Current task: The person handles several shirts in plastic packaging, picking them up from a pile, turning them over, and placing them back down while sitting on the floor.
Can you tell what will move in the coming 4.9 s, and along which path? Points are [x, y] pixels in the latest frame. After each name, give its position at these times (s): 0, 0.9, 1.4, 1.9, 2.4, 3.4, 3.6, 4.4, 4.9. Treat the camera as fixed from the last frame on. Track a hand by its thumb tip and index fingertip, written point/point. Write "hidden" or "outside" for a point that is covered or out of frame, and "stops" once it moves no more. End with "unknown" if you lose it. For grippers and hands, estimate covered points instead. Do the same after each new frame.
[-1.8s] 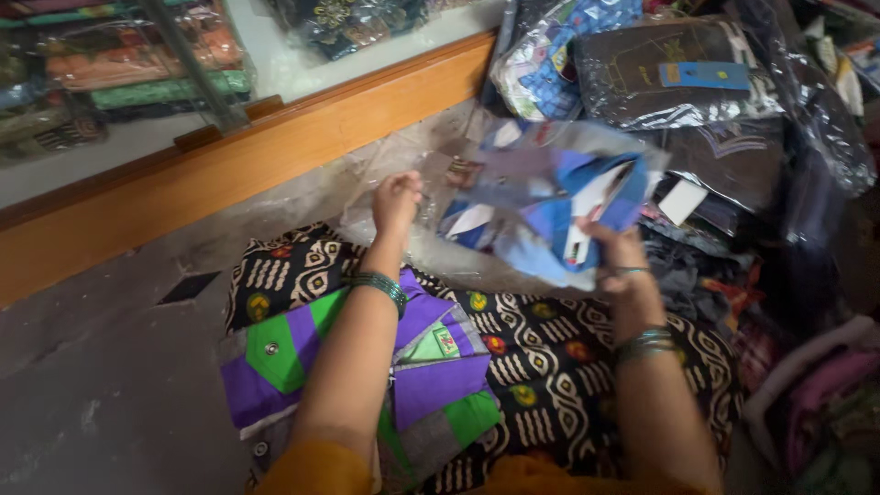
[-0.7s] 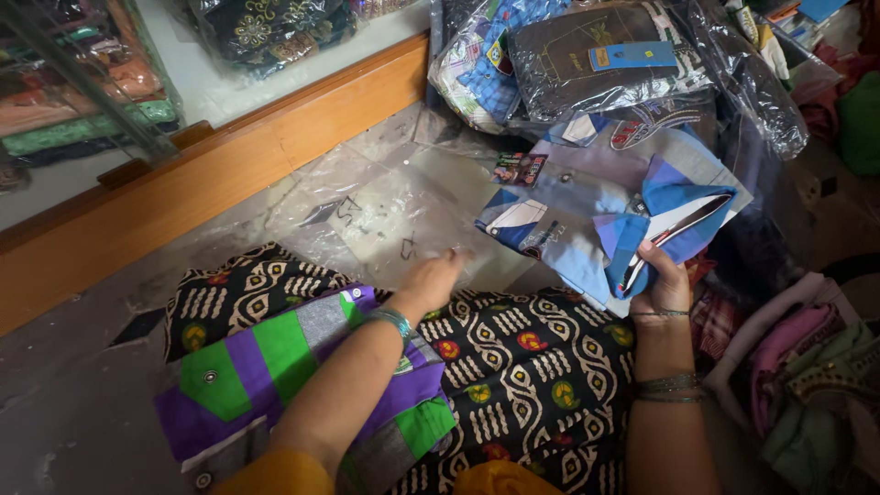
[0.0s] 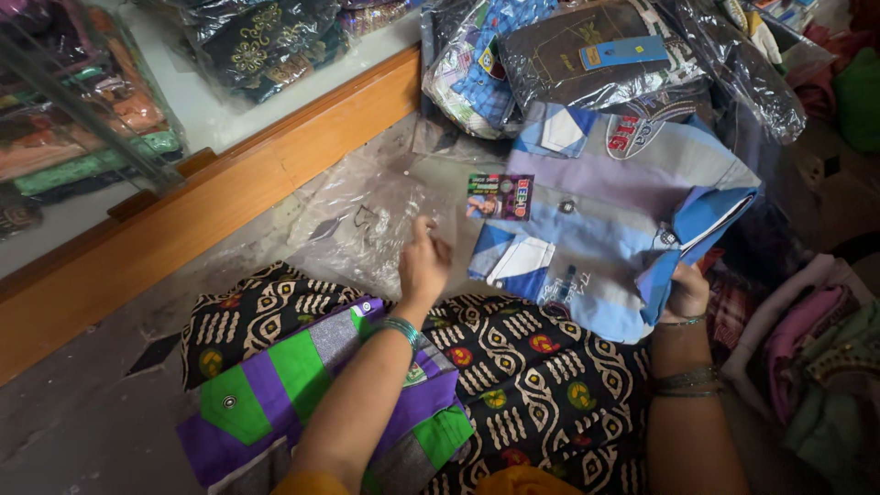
blue patchwork folded shirt: [605, 217] [570, 208] [515, 250] [532, 231] [646, 205] [543, 258] [542, 262] [544, 269] [534, 273]
clear plastic bag with marker writing: [374, 227] [388, 226] [374, 227] [383, 223] [393, 229] [369, 216] stops
left hand: [436, 239]/[433, 227] [479, 262]/[447, 199] [453, 259]/[419, 213] [452, 247]/[443, 234] [457, 235]/[460, 232] [447, 238]/[463, 218] [450, 240]/[468, 221] [453, 258]/[469, 240] [457, 257]/[472, 236]
right hand: [675, 269]/[657, 273] [596, 234]/[594, 217] [555, 262]/[566, 250] [573, 247]/[580, 233] [698, 261]/[698, 235] [597, 261]/[601, 237] [599, 263]/[601, 234] [599, 261]/[598, 231] [566, 314]/[613, 260]

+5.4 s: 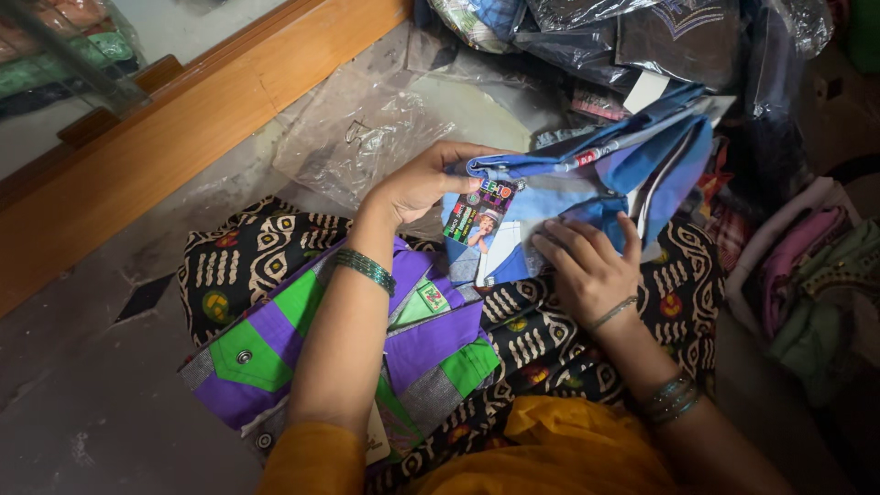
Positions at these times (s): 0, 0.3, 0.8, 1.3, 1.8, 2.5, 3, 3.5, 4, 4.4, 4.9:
blue patchwork folded shirt: [571, 199] [569, 199] [545, 198] [556, 200] [557, 194] [575, 171] [600, 157] [473, 136] [444, 154] [431, 156] [423, 150]
clear plastic bag with marker writing: [364, 140] [364, 140] [364, 140] [364, 140] [364, 140] [380, 145] [408, 132] [406, 86] [378, 111] [386, 122] [383, 125]
left hand: [478, 195]/[507, 162] [471, 200]/[511, 167] [466, 205]/[512, 174] [457, 165]/[459, 109] [455, 191]/[463, 176] [448, 165]/[448, 164] [455, 127]/[447, 127] [517, 149]/[513, 148] [456, 151]/[455, 145] [464, 183]/[460, 173] [456, 180]/[441, 148]
right hand: [559, 254]/[541, 235] [574, 233]/[587, 204] [567, 218]/[560, 148] [562, 228]/[558, 169] [559, 226]/[562, 169] [572, 199]/[594, 147] [591, 169]/[605, 141] [498, 142]/[502, 130] [518, 147]/[527, 127] [492, 185]/[489, 189] [471, 192]/[469, 190]

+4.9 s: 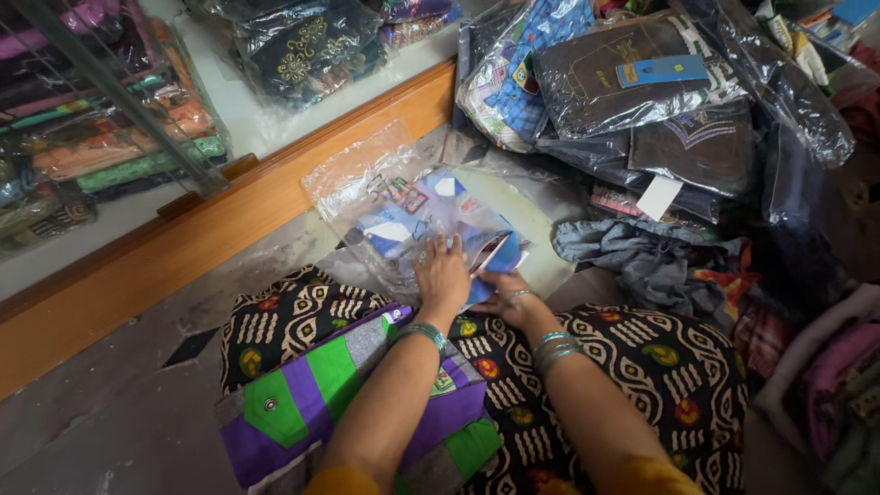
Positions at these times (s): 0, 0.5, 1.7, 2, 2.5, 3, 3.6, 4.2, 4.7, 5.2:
blue patchwork folded shirt: [440, 231] [425, 247] [454, 235] [462, 234] [456, 217] [445, 211] [444, 213] [450, 240] [448, 210] [448, 210]
purple and green folded shirt: [360, 401] [360, 401] [360, 401] [360, 401] [360, 401] [360, 401] [360, 401] [360, 401] [367, 436] [501, 293]
clear plastic bag with marker writing: [406, 209] [388, 222] [439, 217] [447, 226] [452, 219] [445, 216] [444, 218] [453, 249] [444, 214] [444, 214]
left hand: [466, 260]/[454, 231] [464, 243]/[466, 222] [443, 250]/[384, 235] [454, 257]/[429, 240] [478, 274]/[463, 259] [476, 276]/[463, 267] [484, 295]/[448, 262] [437, 215]/[426, 225] [410, 340]/[423, 292] [429, 213]/[406, 188]
right hand: [482, 270]/[481, 268] [486, 268]/[482, 260] [492, 266]/[485, 262] [502, 259]/[495, 256] [493, 261]/[494, 253] [483, 263]/[485, 257] [485, 265]/[481, 257] [471, 300]/[468, 298] [431, 359]/[417, 324] [571, 276]/[570, 258]

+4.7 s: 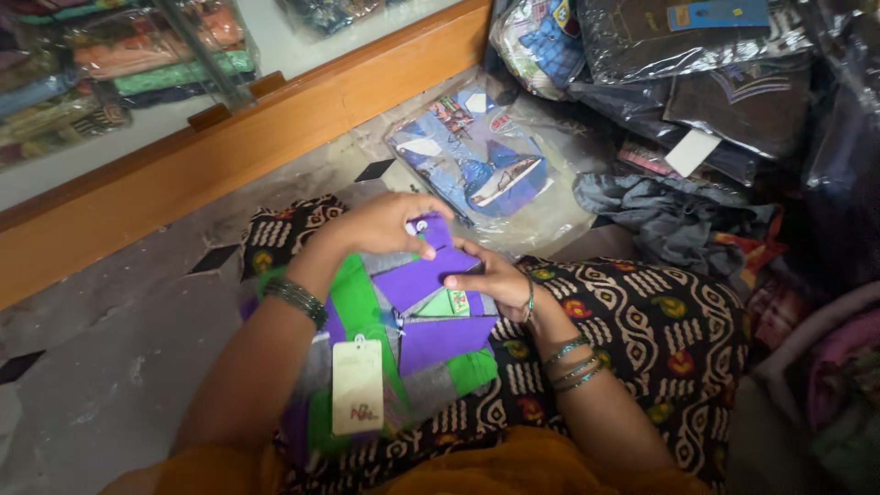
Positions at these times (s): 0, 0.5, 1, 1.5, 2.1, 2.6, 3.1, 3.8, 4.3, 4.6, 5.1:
purple and green folded shirt: [385, 337] [528, 224] [525, 213] [533, 217] [542, 225] [515, 215] [510, 222] [679, 156] [681, 150] [634, 174] [546, 188]
clear plastic bag with marker writing: [478, 168] [478, 168] [478, 168] [478, 168] [478, 168] [478, 168] [478, 168] [478, 168] [504, 150] [488, 130] [485, 132]
left hand: [433, 260]/[450, 217] [466, 138]/[445, 113] [467, 200]/[476, 173] [466, 198]/[473, 178] [463, 184]/[478, 186] [451, 192]/[461, 182] [453, 197]/[467, 206] [552, 252]/[546, 253] [549, 216]/[527, 170] [513, 190]/[500, 146] [555, 229]/[548, 177]
right hand: [451, 282]/[440, 251] [602, 220]/[604, 202] [598, 224]/[596, 190] [612, 221]/[611, 193] [618, 223]/[611, 198] [522, 259]/[584, 171] [528, 252]/[545, 172] [699, 195]/[705, 176] [686, 193]/[697, 169] [659, 201]/[650, 186] [557, 200]/[555, 193]

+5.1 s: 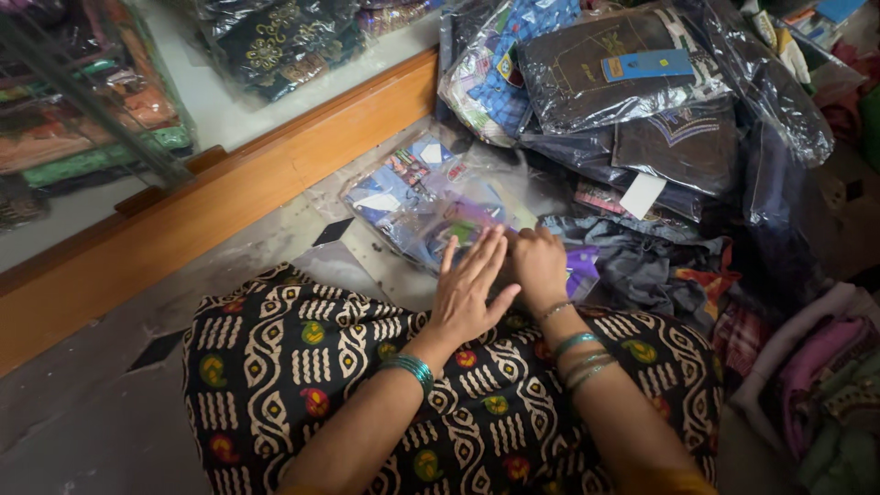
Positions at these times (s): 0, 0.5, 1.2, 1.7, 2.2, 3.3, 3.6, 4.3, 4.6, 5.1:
purple and green folded shirt: [502, 237] [442, 215] [462, 245] [463, 239] [453, 236] [449, 228] [446, 231] [457, 226] stops
clear plastic bag with marker writing: [433, 203] [345, 160] [407, 205] [427, 213] [403, 204] [392, 149] [367, 152] [440, 215] [454, 213] [445, 203]
left hand: [515, 284]/[502, 233] [505, 274]/[495, 227] [460, 252]/[446, 208] [466, 251]/[463, 222] [460, 258]/[471, 228] [500, 263]/[480, 227] [495, 259]/[482, 227] [479, 301]/[486, 271] [498, 315]/[472, 245] [458, 255]/[446, 245]
right hand: [514, 247]/[511, 240] [449, 209]/[452, 203] [505, 264]/[533, 248] [492, 265]/[492, 259] [493, 255]/[490, 256] [424, 228]/[436, 182] [438, 214]/[445, 186] [527, 236]/[528, 245] [519, 232]/[521, 242] [531, 231]/[526, 235]

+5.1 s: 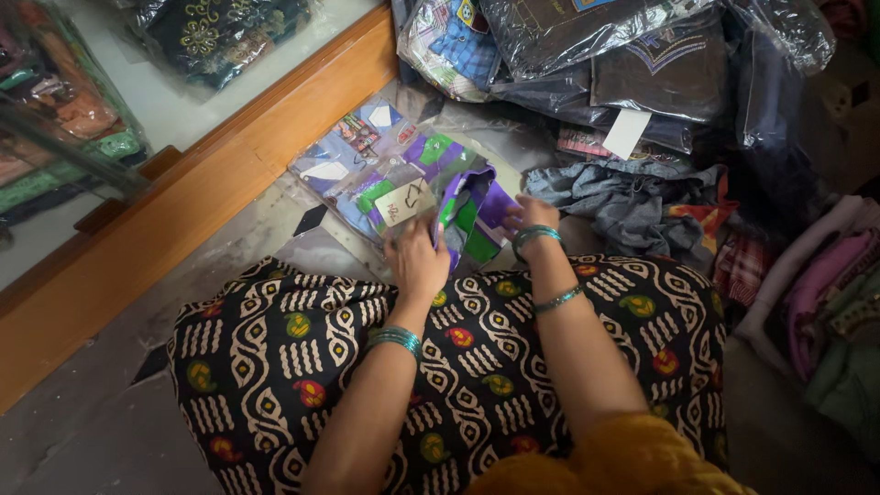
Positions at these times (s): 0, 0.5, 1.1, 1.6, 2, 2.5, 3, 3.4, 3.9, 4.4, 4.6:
purple and green folded shirt: [440, 199] [434, 194] [434, 189] [428, 187] [435, 192] [428, 196] [416, 199] [410, 198] [422, 211] [410, 213] [413, 217]
clear plastic bag with marker writing: [401, 179] [396, 179] [395, 176] [396, 177] [403, 177] [390, 182] [384, 184] [381, 186] [403, 204] [404, 208] [402, 213]
left hand: [439, 229]/[426, 220] [447, 232]/[432, 215] [439, 235]/[428, 221] [434, 228]/[425, 211] [478, 249]/[450, 201] [466, 238]/[445, 201] [496, 252]/[477, 215] [478, 237]/[455, 191] [487, 246]/[481, 219] [486, 247]/[484, 231] [488, 249]/[486, 239]
right hand: [515, 193]/[512, 198] [494, 201]/[494, 207] [524, 177]/[496, 190] [519, 184]/[495, 183] [482, 193]/[449, 205] [465, 229]/[455, 211] [456, 221]/[448, 216] [456, 217]/[452, 205] [497, 194]/[508, 185] [468, 185]/[481, 181] [459, 173]/[455, 171]

